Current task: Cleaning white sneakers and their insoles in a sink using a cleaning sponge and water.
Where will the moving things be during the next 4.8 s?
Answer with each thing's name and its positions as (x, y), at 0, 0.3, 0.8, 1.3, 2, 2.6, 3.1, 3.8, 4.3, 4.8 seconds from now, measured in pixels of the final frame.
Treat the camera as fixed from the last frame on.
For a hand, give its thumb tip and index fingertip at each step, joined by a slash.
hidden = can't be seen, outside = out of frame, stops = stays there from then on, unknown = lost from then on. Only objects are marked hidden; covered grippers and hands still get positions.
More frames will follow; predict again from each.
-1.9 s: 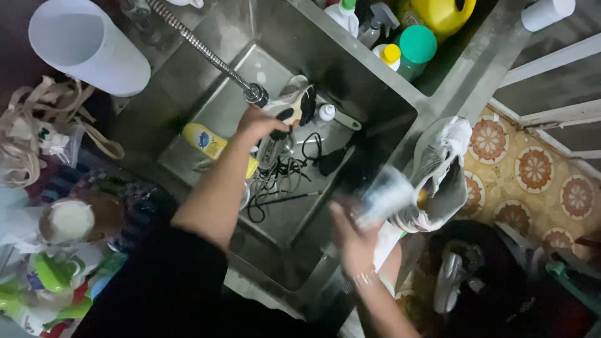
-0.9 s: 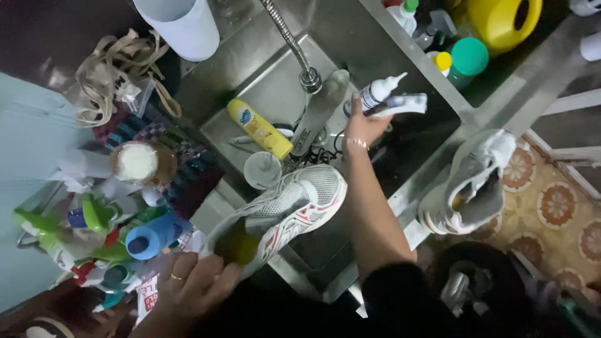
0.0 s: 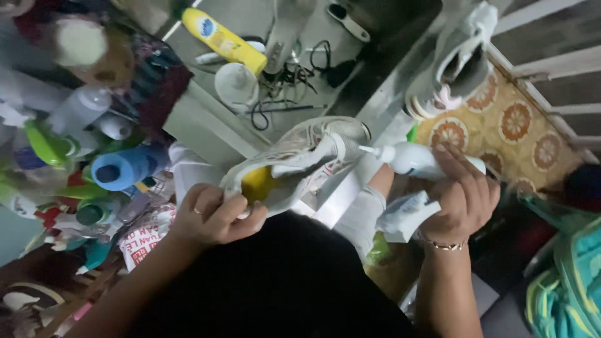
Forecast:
white mesh sneaker with red accents: (296, 167) (298, 165) (296, 164) (252, 162) (246, 165) (237, 171) (247, 173) (288, 145) (290, 144) (292, 142)
white scrub brush: (409, 216) (404, 207) (406, 205) (400, 74) (352, 66) (232, 91) (249, 66) (346, 129) (349, 124) (354, 122)
white squeeze bottle with nozzle: (423, 161) (440, 157) (439, 158) (356, 69) (291, 70) stops
left hand: (252, 202)/(261, 210) (254, 206)/(263, 213) (253, 205)/(261, 213) (207, 219)/(210, 202) (219, 196)/(215, 183) (246, 199)/(248, 177) (243, 151)/(266, 157) (300, 172)/(305, 161) (294, 149)/(307, 146) (293, 143)/(307, 138)
right hand: (422, 169)/(434, 186) (428, 162)/(444, 182) (429, 163)/(442, 184) (335, 91)/(354, 80) (324, 91)/(330, 94) (254, 101)/(249, 87) (270, 83)/(256, 61) (357, 156)/(353, 130) (351, 144)/(349, 131) (357, 140)/(360, 124)

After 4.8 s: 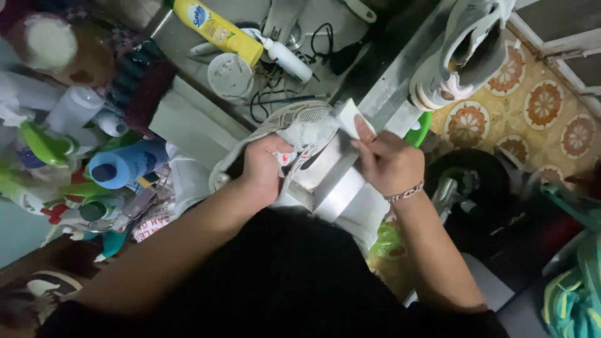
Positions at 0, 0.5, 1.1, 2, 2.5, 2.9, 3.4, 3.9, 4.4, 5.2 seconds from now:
white mesh sneaker with red accents: (286, 141) (274, 156) (263, 147) (286, 136) (285, 140) (286, 139) (284, 136) (286, 139) (289, 141) (288, 166)
white scrub brush: (351, 119) (193, 58) (5, 45) (322, 147) (322, 139) (342, 115) (330, 117) (323, 126) (339, 136) (335, 155)
left hand: (287, 143)/(303, 136) (297, 141)/(299, 144) (298, 133)/(305, 130) (283, 139)/(300, 136) (285, 140)/(304, 133) (288, 141)/(304, 136) (286, 140)/(298, 137) (291, 145)/(304, 143) (311, 160)/(315, 161) (326, 197)/(329, 181)
right hand: (354, 140)/(357, 122) (225, 84)/(208, 42) (42, 55)/(44, 32) (338, 163)/(341, 139) (336, 158)/(338, 138) (343, 145)/(342, 127) (337, 142)/(339, 120) (341, 146)/(339, 136) (351, 154)/(352, 139) (357, 174)/(361, 152)

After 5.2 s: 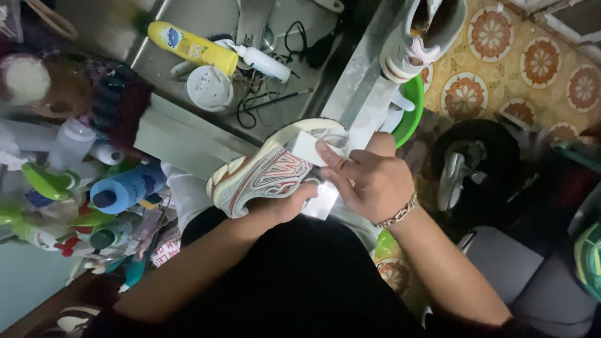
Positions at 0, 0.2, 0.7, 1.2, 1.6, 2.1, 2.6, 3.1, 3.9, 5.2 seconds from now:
white mesh sneaker with red accents: (272, 169) (271, 166) (273, 168) (268, 161) (280, 157) (284, 150) (284, 149) (284, 149) (283, 145) (290, 138)
white scrub brush: (308, 148) (340, 122) (346, 123) (329, 142) (329, 136) (336, 113) (334, 115) (335, 119) (337, 123) (278, 178)
left hand: (314, 192)/(315, 177) (310, 187)/(307, 152) (311, 194)/(312, 158) (308, 190)/(307, 165) (289, 178)/(295, 172) (275, 145)/(295, 136) (268, 134)/(296, 123) (264, 129)/(295, 122) (267, 161)/(295, 138) (259, 134)/(298, 138)
right hand: (333, 163)/(333, 141) (349, 151)/(351, 139) (361, 151)/(358, 147) (351, 161)/(347, 148) (335, 159)/(332, 133) (336, 147)/(354, 147) (335, 143)/(336, 129) (342, 149)/(334, 130) (338, 152)/(339, 137) (296, 193)/(283, 166)

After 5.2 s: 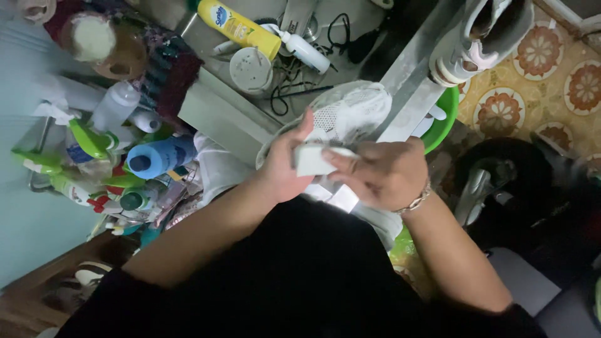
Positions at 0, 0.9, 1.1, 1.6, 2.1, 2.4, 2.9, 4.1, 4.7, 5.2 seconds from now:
white mesh sneaker with red accents: (333, 122) (337, 121) (333, 125) (338, 116) (328, 108) (325, 111) (347, 121) (354, 128) (351, 128) (345, 130)
white scrub brush: (317, 160) (332, 157) (367, 129) (335, 154) (365, 127) (347, 136) (396, 104) (369, 117) (392, 84) (393, 78)
left hand: (303, 114)/(341, 123) (307, 111)/(344, 115) (306, 111)/(341, 111) (301, 102)/(340, 104) (266, 91)/(318, 90) (266, 93)/(316, 92) (311, 103)/(357, 106) (315, 101)/(362, 105) (344, 137)/(363, 134) (339, 150)/(362, 138)
right hand: (332, 177)/(326, 148) (347, 171)/(338, 152) (384, 149)/(380, 142) (359, 164)/(357, 149) (360, 146)/(368, 123) (354, 146)/(359, 126) (391, 137)/(398, 128) (383, 134)/(391, 134) (387, 122)/(391, 107) (387, 122)/(393, 117)

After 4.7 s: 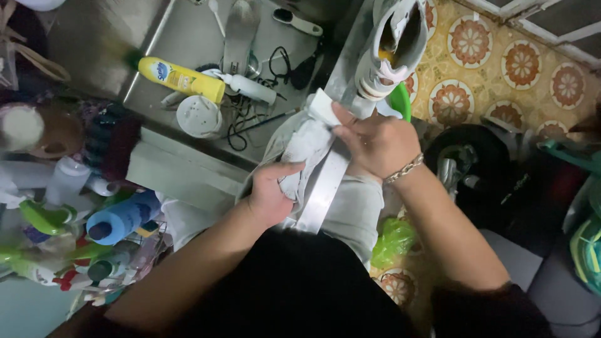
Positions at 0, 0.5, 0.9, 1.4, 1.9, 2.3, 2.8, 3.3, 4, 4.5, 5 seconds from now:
white mesh sneaker with red accents: (299, 155) (296, 158) (266, 154) (246, 169) (248, 27) outside outside outside stops
white sneaker with pink heel: (392, 47) (392, 47) (392, 47) (392, 47) outside (387, 3) stops
white scrub brush: (324, 109) (325, 103) (364, 103) (364, 73) (369, 24) (395, 127) (417, 145) (402, 136) (361, 132) (242, 119) (275, 118)
grey insole with printed logo: (240, 38) (240, 38) (240, 38) (240, 38) (240, 38) (240, 38) (240, 38) (240, 38) (239, 36) (203, 42) (126, 170)
left hand: (296, 163)/(315, 156) (295, 177)/(316, 160) (273, 165)/(273, 143) (220, 218)/(218, 213) (246, 74)/(240, 61) outside outside outside (239, 70)/(231, 62) (200, 51)/(205, 56) (140, 168)/(134, 139)
right hand: (328, 144)/(329, 130) (329, 144)/(334, 138) (352, 119)/(371, 88) (322, 93)/(370, 70) (331, 42)/(384, 10) (361, 117)/(390, 109) (386, 143)/(394, 143) (379, 147)/(385, 145) (354, 155)/(366, 132) (257, 136)/(257, 125) (214, 132)/(219, 125)

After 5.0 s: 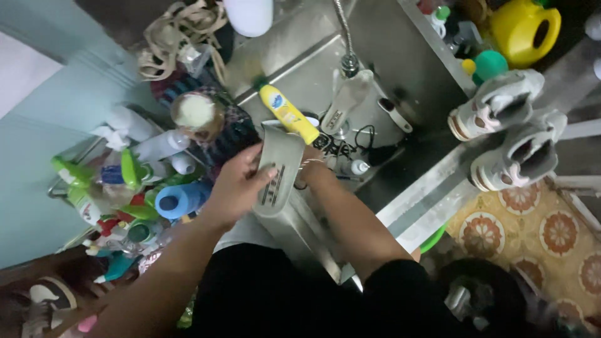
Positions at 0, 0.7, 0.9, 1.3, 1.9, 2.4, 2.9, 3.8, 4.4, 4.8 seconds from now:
white scrub brush: (380, 178) (427, 199) (406, 209) (421, 194) (420, 197) (429, 185) (433, 197) (310, 123) (207, 108) (438, 198)
grey insole with printed logo: (279, 171) (412, 223) (421, 229) (422, 223) (421, 212) (423, 208) (423, 208) (373, 246) (338, 248) (415, 230)
left hand: (276, 170)/(278, 145) (369, 233)/(371, 206) (372, 239)/(380, 201) (385, 255)/(394, 200) (380, 252)/(395, 200) (380, 250)/(397, 199) (381, 251)/(396, 202) (372, 249)/(382, 197) (367, 252)/(370, 230) (386, 225)/(392, 195)
right hand: (300, 158)/(305, 153) (435, 222)/(439, 217) (413, 235)/(418, 221) (422, 228)/(423, 216) (408, 225)/(430, 198) (402, 209)/(429, 196) (401, 223)/(455, 197) (328, 151)/(327, 121) (235, 112)/(240, 109) (437, 227)/(440, 209)

